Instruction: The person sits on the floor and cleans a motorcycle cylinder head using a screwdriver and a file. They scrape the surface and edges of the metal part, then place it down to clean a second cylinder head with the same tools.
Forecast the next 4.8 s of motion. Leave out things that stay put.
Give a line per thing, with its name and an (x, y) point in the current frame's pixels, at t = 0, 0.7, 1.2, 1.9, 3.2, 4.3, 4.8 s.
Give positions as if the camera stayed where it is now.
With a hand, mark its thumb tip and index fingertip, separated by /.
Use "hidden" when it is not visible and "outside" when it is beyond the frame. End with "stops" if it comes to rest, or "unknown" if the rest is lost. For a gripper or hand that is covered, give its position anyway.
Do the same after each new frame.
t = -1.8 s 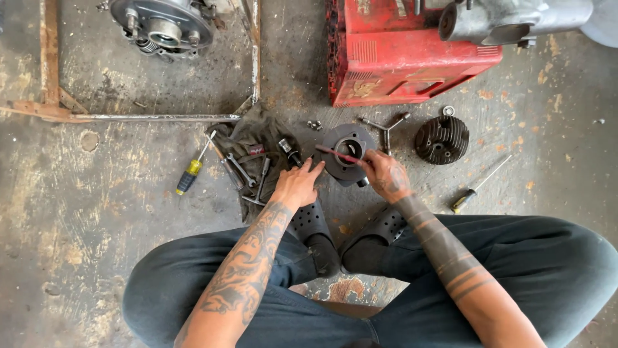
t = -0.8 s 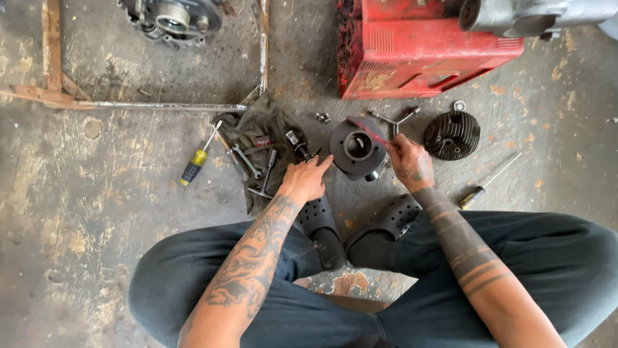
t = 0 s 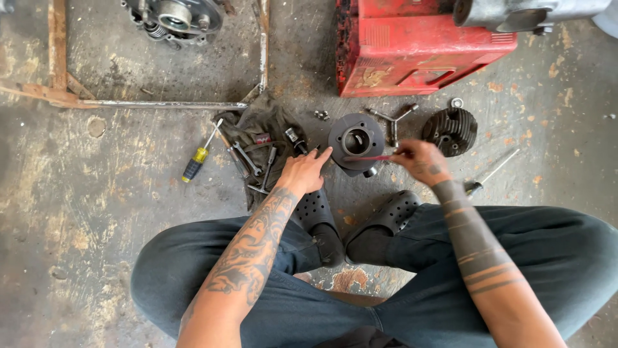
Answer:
red-handled small brush: (372, 158) (390, 156) (401, 147) (381, 126) (370, 154) (370, 163) (377, 161)
left hand: (319, 178)/(328, 149) (319, 177)/(332, 152) (321, 177)/(333, 150) (321, 179)/(330, 154) (319, 176)/(329, 151) (296, 149)/(286, 103) (214, 123)/(213, 86)
right hand: (392, 160)/(397, 156) (408, 160)/(413, 153) (418, 155)/(422, 153) (395, 137)/(404, 138) (389, 158)/(394, 154) (387, 172)/(397, 171) (394, 168)/(403, 168)

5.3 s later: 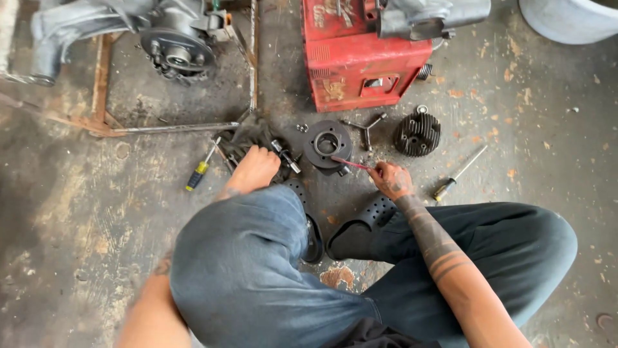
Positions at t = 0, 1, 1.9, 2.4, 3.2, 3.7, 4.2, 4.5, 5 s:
red-handled small brush: (354, 165) (358, 165) (381, 155) (376, 152) (365, 139) (350, 151) (358, 162) (366, 158) (380, 149)
left hand: (270, 165)/(269, 164) (328, 187)/(333, 162) (325, 180)/(332, 165) (327, 179)/(334, 165) (325, 184)/(332, 165) (315, 167)/(323, 168) (311, 169)/(318, 156) (315, 171)/(322, 159) (318, 174)/(324, 160)
right hand: (369, 169)/(378, 174) (374, 168)/(377, 163) (398, 160)/(401, 155) (390, 159)/(394, 159) (376, 146)/(383, 147) (360, 155)/(364, 155) (373, 164)/(378, 161) (382, 163)/(387, 159) (394, 158)/(399, 155)

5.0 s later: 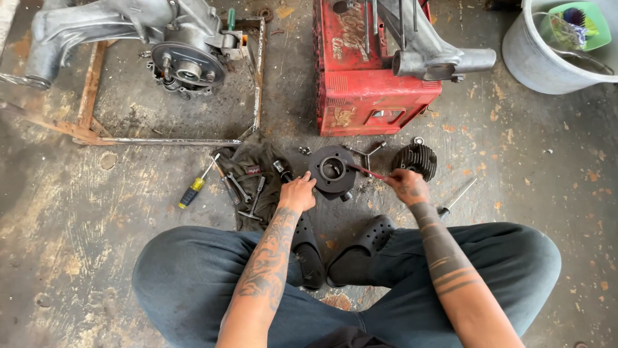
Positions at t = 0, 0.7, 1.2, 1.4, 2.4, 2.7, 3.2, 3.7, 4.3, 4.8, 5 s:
red-handled small brush: (371, 173) (356, 166) (358, 188) (339, 189) (334, 184) (342, 187) (360, 173) (333, 188) (333, 180) (340, 185) (361, 188)
left hand: (310, 196)/(315, 181) (311, 198)/(316, 182) (303, 195)/(305, 174) (305, 198)/(309, 178) (295, 196)/(295, 191) (306, 195)/(309, 175) (307, 202)/(314, 185) (291, 191)/(292, 179) (303, 199)/(303, 184) (301, 199)/(302, 179) (301, 200)/(303, 179)
right hand: (384, 182)/(388, 180) (358, 175)/(363, 175) (370, 193)/(375, 190) (352, 194)/(357, 192) (348, 188)/(349, 187) (359, 194)/(362, 192) (371, 181)/(376, 180) (346, 192)/(349, 192) (344, 187)/(348, 187) (353, 191)/(357, 192) (375, 195)/(379, 194)

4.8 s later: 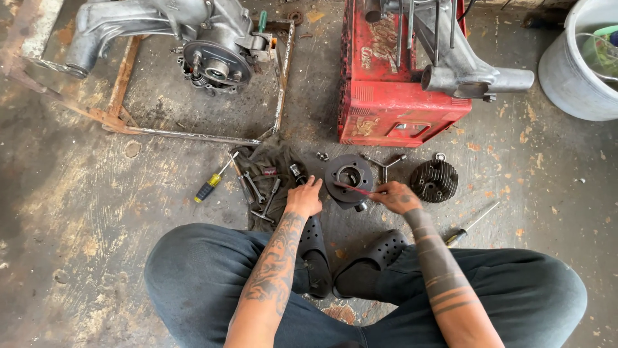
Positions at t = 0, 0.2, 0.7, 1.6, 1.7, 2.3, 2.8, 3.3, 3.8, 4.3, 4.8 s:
red-handled small brush: (357, 190) (379, 195) (384, 189) (349, 185) (358, 192) (389, 193) (368, 180) (362, 188) (363, 199) (380, 196) (379, 195)
left hand: (317, 201)/(319, 181) (317, 202)/(320, 181) (320, 202)/(326, 178) (319, 202)/(319, 178) (323, 203)/(325, 177) (323, 206)/(332, 180) (323, 207)/(331, 183) (324, 205)/(326, 182) (323, 205)/(329, 186) stops
right hand: (371, 198)/(375, 198) (393, 203)/(398, 202) (398, 198)/(405, 197) (359, 194)/(365, 193) (369, 199)/(379, 198) (400, 200)/(405, 208) (373, 184)/(379, 196) (372, 195)/(380, 204) (376, 207)/(385, 214) (393, 204)/(401, 211) (389, 203)/(398, 211)

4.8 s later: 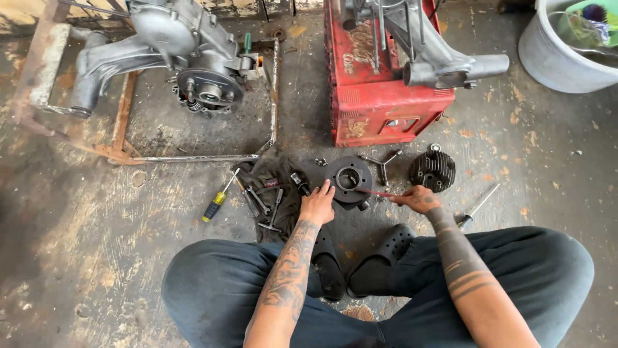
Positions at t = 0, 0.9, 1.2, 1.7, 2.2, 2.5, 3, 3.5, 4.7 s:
red-handled small brush: (379, 193) (375, 185) (355, 175) (353, 185) (355, 196) (420, 182) (490, 120) (423, 177) (405, 216)
gray finned cylinder barrel: (348, 181) (348, 181) (348, 181) (348, 181) (348, 181) (348, 181) (348, 181) (348, 181) (355, 193)
left hand: (328, 209)/(332, 188) (328, 213)/(328, 189) (327, 215)/(331, 190) (320, 188)/(328, 191) (325, 199)/(332, 191) (333, 197)/(338, 190) (330, 155)/(333, 151) (290, 176)/(305, 151) (357, 223)/(343, 177)
right hand: (389, 200)/(398, 206) (381, 194)/(391, 212) (364, 185)/(378, 193) (362, 192)/(376, 203) (366, 203)/(383, 217) (423, 193)/(425, 211) (496, 159)/(498, 147) (445, 192)/(441, 202) (413, 219)/(416, 219)

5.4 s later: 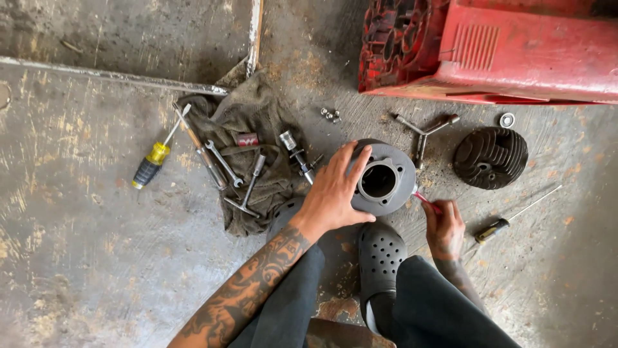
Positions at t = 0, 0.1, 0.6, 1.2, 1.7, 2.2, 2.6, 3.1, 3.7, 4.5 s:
red-handled small brush: (425, 200) (428, 203) (431, 198) (423, 187) (430, 188) (420, 198) (424, 197) stops
right hand: (422, 203)/(432, 205) (431, 210)/(440, 211) (428, 203)/(439, 207) (423, 187)/(422, 189) (439, 189)/(440, 191) (424, 199)/(421, 197) (427, 203)/(429, 199) (430, 202)/(434, 201) (430, 192)/(435, 212) (430, 204)/(427, 205)

